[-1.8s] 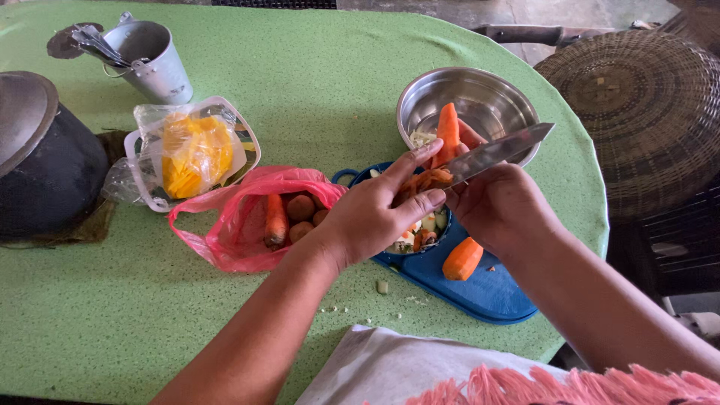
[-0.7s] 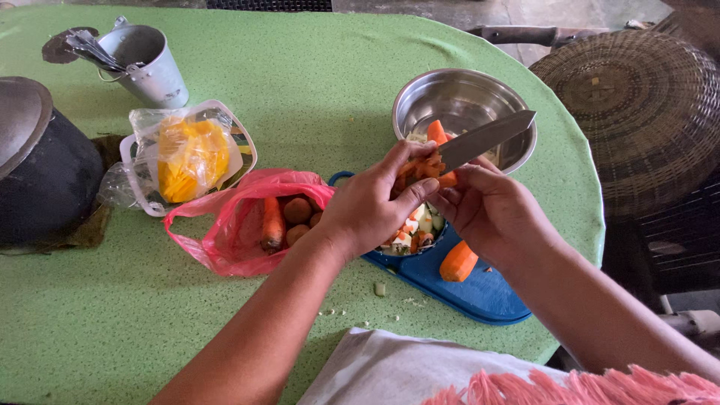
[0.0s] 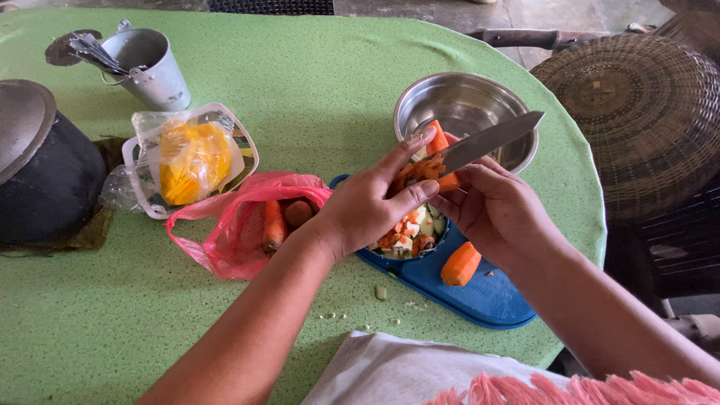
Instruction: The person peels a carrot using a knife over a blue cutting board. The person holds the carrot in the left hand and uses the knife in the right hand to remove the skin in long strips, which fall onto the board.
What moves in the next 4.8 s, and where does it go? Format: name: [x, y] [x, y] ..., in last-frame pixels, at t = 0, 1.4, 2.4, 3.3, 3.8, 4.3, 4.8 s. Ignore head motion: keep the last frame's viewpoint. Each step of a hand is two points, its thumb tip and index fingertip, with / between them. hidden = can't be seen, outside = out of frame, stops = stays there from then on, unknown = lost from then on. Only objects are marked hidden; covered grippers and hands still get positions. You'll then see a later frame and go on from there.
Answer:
kitchen knife: [481, 144] [449, 137] [491, 164] [492, 166] [495, 161] [498, 166] [491, 156]
carrot: [440, 151] [442, 173] [461, 148] stops
bunch of carrot peels: [421, 172] [408, 166] [437, 185] [436, 187] [437, 184] [438, 187] [439, 178]
left hand: [438, 186]/[432, 122] [422, 174]/[421, 158] [453, 200]/[449, 157] [451, 203]/[452, 151] [449, 200]/[450, 151] [450, 205]/[449, 151] [448, 195]/[445, 152]
right hand: [463, 161]/[443, 147] [460, 169]/[439, 162] [476, 172]/[467, 161] [476, 172]/[472, 139] [477, 169]/[475, 132] [475, 167]/[473, 136] [472, 175]/[468, 161]

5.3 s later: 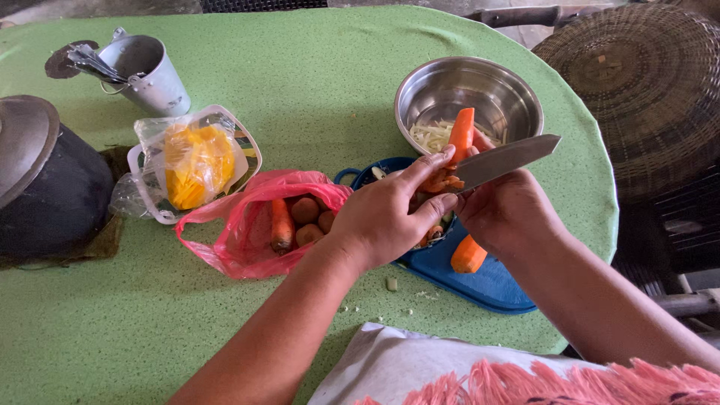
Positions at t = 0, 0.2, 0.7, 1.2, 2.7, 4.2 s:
kitchen knife: [495, 163] [494, 159] [488, 142] [485, 136] [484, 113] [491, 149]
carrot: [460, 138] [461, 139] [451, 142] [447, 148] [445, 181] [462, 140]
bunch of carrot peels: [441, 182] [443, 180] [434, 167] [426, 164] [422, 148] [436, 178]
left hand: [455, 201]/[450, 144] [454, 197]/[449, 149] [446, 184]/[441, 145] [438, 181]/[430, 133] [440, 161]/[428, 139] [452, 189]/[447, 143]
right hand: [482, 149]/[464, 140] [480, 166]/[464, 160] [471, 167]/[458, 152] [465, 165]/[446, 144] [463, 165]/[435, 156] [481, 155]/[465, 148]

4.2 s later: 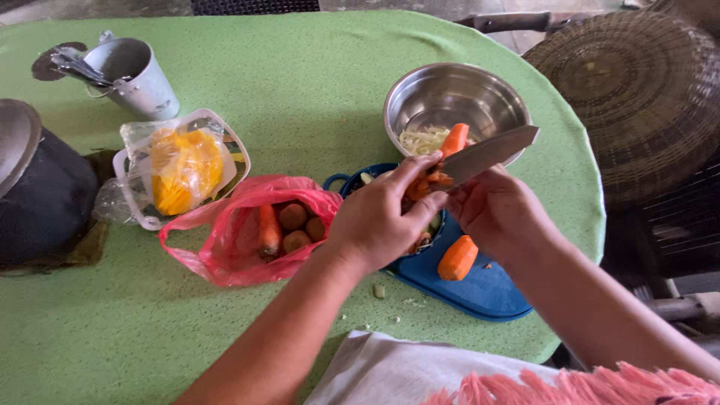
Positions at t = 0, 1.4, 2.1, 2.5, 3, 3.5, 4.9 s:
kitchen knife: [481, 155] [488, 166] [484, 158] [473, 146] [465, 144] [474, 142] [460, 125]
carrot: [453, 145] [451, 147] [446, 146] [439, 148] [436, 154] [436, 148] [425, 198]
bunch of carrot peels: [428, 183] [433, 190] [425, 184] [421, 175] [413, 176] [420, 171] [408, 156]
left hand: [443, 195]/[438, 149] [446, 207]/[436, 159] [441, 200]/[431, 147] [434, 188]/[426, 154] [429, 187]/[421, 132] [431, 187]/[420, 133] [422, 167]/[409, 150]
right hand: [472, 160]/[456, 153] [471, 159]/[454, 137] [464, 161]/[452, 132] [457, 162]/[442, 147] [455, 164]/[435, 146] [456, 161]/[440, 148] [444, 184]/[417, 166]

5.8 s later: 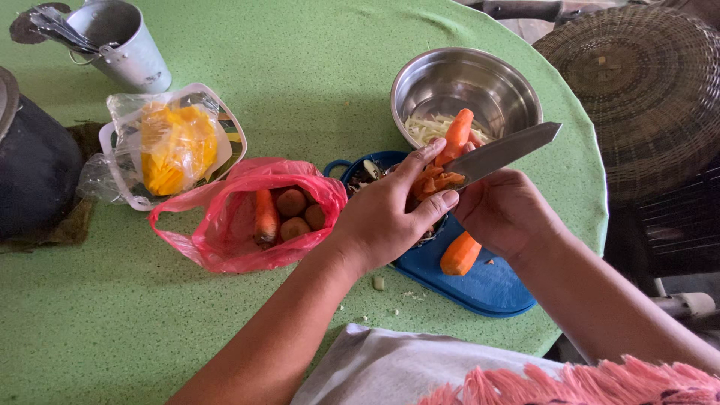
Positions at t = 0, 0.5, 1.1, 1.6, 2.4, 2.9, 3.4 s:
kitchen knife: [495, 155] [489, 142] [488, 128] [488, 126] [489, 129] [505, 140] [509, 145]
carrot: [454, 138] [455, 131] [453, 126] [458, 123] [461, 123] [447, 132] [440, 141]
bunch of carrot peels: [436, 181] [436, 171] [432, 163] [433, 161] [434, 161] [432, 168] [435, 170]
left hand: [453, 198]/[438, 139] [450, 184]/[438, 144] [446, 176]/[432, 127] [449, 173]/[436, 135] [452, 173]/[439, 132] [450, 184]/[439, 109] [452, 189]/[422, 116]
right hand: [475, 159]/[458, 139] [466, 159]/[452, 142] [463, 155]/[457, 124] [464, 156]/[453, 128] [465, 158]/[454, 130] [471, 149]/[446, 127] [471, 158]/[443, 146]

